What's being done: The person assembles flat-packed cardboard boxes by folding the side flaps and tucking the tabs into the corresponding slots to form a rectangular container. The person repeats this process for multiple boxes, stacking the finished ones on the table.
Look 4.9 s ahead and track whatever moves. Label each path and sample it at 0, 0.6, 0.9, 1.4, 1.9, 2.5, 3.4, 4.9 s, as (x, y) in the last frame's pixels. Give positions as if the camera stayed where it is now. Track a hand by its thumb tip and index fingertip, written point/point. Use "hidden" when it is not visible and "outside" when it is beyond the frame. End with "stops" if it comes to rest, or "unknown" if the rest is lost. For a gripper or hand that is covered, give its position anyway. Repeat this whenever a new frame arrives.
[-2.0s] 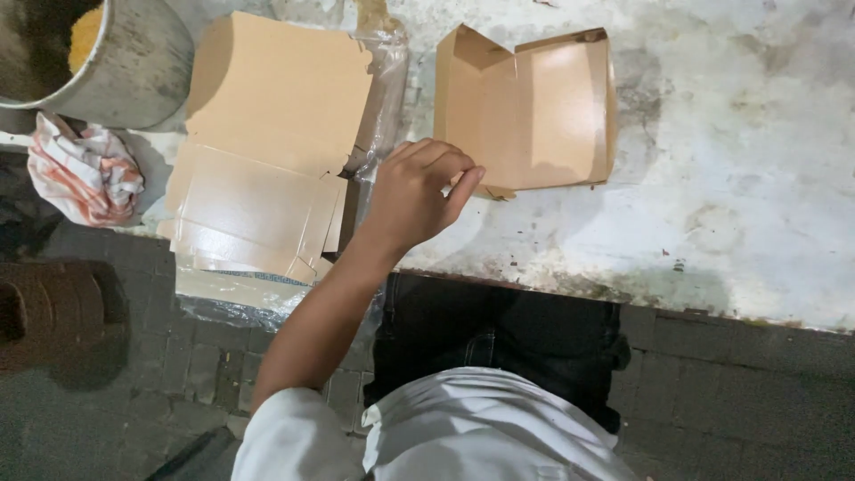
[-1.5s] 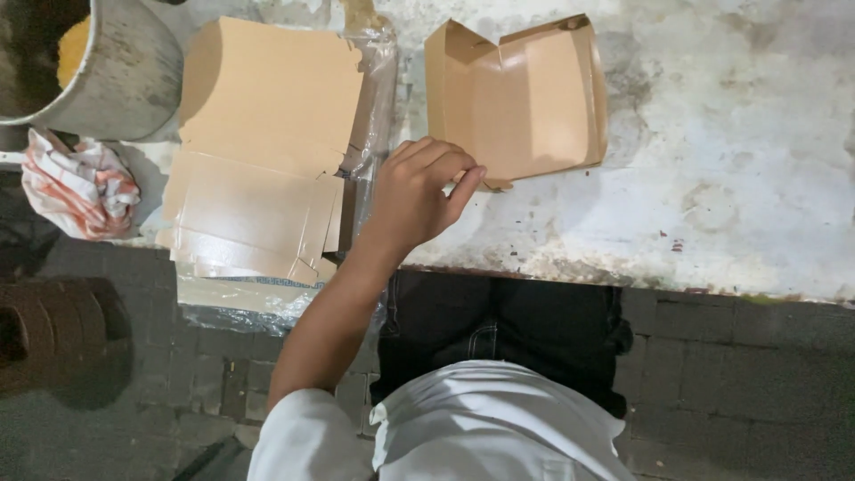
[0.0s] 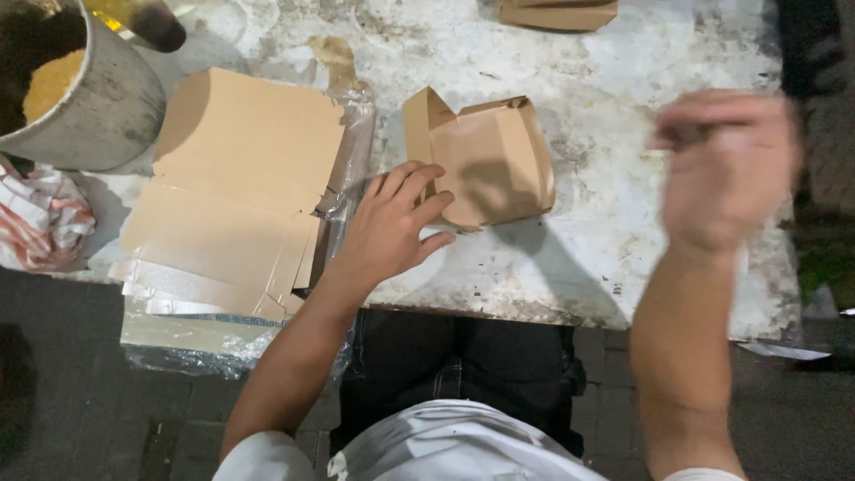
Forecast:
brown cardboard box: (478, 160) (471, 142) (472, 140) (453, 129) (443, 136) (422, 154) (424, 154) (435, 148)
left hand: (450, 239)/(447, 201) (411, 189)/(403, 193) (406, 190)/(395, 198) (448, 200)/(453, 199) (451, 198)/(456, 195) (462, 196)/(461, 200) (467, 202)/(466, 200) (475, 204)/(477, 206)
right hand: (717, 127)/(701, 120) (474, 215)/(479, 215) (482, 206)/(477, 205) (488, 189)/(488, 189) (474, 208)/(490, 187) (478, 209)/(476, 203) (481, 197)/(479, 197) (484, 199)/(497, 194)

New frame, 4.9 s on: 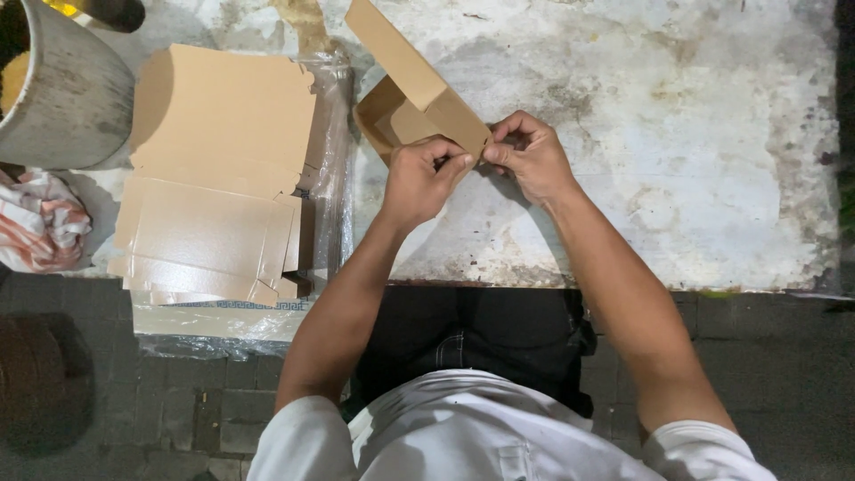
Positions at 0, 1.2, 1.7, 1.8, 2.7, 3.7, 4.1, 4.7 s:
brown cardboard box: (421, 96) (420, 98) (414, 103) (414, 101) (398, 105) (487, 105) (488, 123) (499, 101)
left hand: (468, 155)/(471, 157) (463, 155)/(463, 162) (467, 155)/(465, 157) (468, 153)/(465, 156) (458, 151)/(456, 169) (478, 169)/(489, 157) (426, 84)/(409, 35) (438, 119)/(404, 68)
right hand: (480, 149)/(495, 141) (472, 152)/(487, 142) (481, 142)/(498, 140) (478, 142)/(497, 140) (475, 155)/(483, 138) (543, 92)/(556, 94) (565, 97)/(537, 92) (582, 125)/(577, 66)

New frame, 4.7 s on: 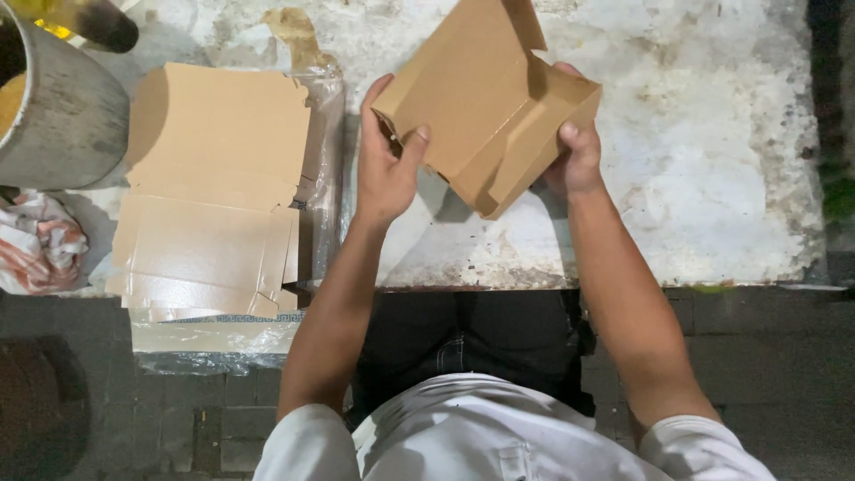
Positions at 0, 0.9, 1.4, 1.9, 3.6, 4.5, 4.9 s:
brown cardboard box: (484, 107) (520, 137) (473, 101) (473, 103) hidden hidden hidden
flat brown cardboard box blank: (211, 192) (211, 192) (211, 192) (211, 192) (211, 192) (162, 196) (182, 196)
left hand: (425, 125)/(390, 78) (497, 217)/(482, 142) (469, 168)/(431, 111) (479, 175)/(433, 122) (464, 173)/(457, 147) (279, 162)/(258, 159) (277, 152)/(253, 140)
right hand: (565, 127)/(557, 71) (556, 94)/(572, 106) (484, 160)/(488, 139) (487, 164)/(477, 145) outside (529, 79)/(528, 71) (522, 79)/(523, 77)

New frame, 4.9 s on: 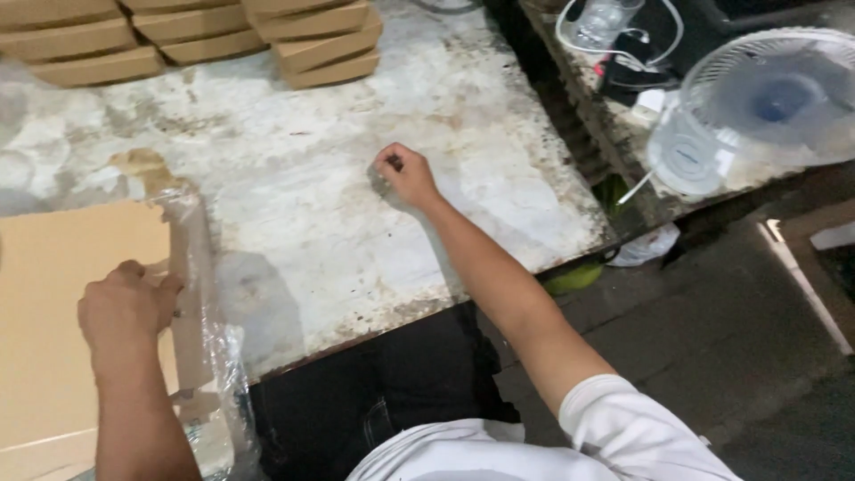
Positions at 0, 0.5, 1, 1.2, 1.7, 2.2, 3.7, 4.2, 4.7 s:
flat brown cardboard box blank: (73, 341) (62, 354) (62, 354) (62, 354) (62, 354) (62, 354) (62, 354) (62, 354) (230, 274)
left hand: (173, 279)/(144, 277) (202, 284)/(133, 278) (202, 285)/(131, 278) (203, 287)/(135, 280) (201, 292)/(134, 284) (204, 297)/(140, 289) (198, 319)/(136, 310) unknown
right hand: (379, 164)/(379, 163) (375, 167)/(370, 166) (369, 168)/(364, 171) (370, 170)/(365, 173) (367, 174)/(362, 176) (365, 175)/(364, 175) (367, 212)/(363, 213) (369, 203)/(368, 202) (368, 197)/(367, 195)

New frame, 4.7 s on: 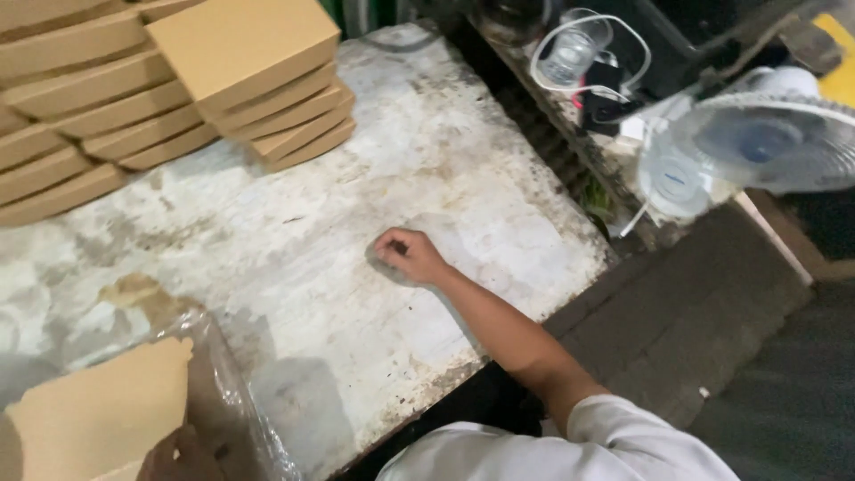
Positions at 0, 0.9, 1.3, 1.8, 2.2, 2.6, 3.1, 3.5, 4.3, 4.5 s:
flat brown cardboard box blank: (250, 401) (393, 254) (397, 266) (402, 272) (405, 286) (401, 300) (406, 327) (409, 326) (416, 320) (405, 312)
right hand: (378, 251)/(376, 248) (452, 255)/(451, 244) (454, 252)/(451, 231) (450, 246)/(452, 233) (452, 256)/(448, 235) (475, 246)/(446, 253) (419, 299)/(419, 290) (427, 281)/(461, 298) (437, 256)/(456, 282) (440, 253)/(447, 260)

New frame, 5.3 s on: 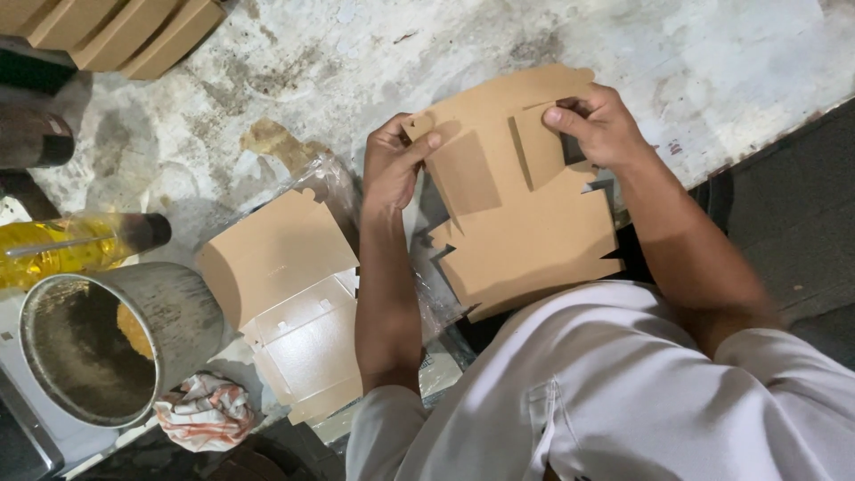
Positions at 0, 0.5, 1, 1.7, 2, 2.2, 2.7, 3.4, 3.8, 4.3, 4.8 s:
flat brown cardboard box blank: (514, 194) (511, 183) (518, 188) (523, 193) (522, 193) (522, 184) (524, 172) (525, 63) (529, 78) (526, 81) (522, 86)
left hand: (440, 137)/(428, 128) (406, 104)/(419, 139) (420, 111)/(421, 141) (435, 119)/(428, 150) (436, 117)/(443, 138) (423, 111)/(444, 125) (432, 122)/(430, 90) (516, 173)/(484, 101) (509, 199)/(502, 129) (516, 200)/(502, 132) (524, 177)/(514, 153)
right hand: (548, 114)/(540, 102) (587, 74)/(560, 65) (564, 92)/(540, 66) (565, 57)/(576, 96) (562, 67)/(564, 83) (572, 51)/(573, 74) (585, 86)/(588, 28) (617, 85)/(648, 50) (600, 156)/(603, 124) (563, 173)/(563, 148) (536, 158)/(542, 150)

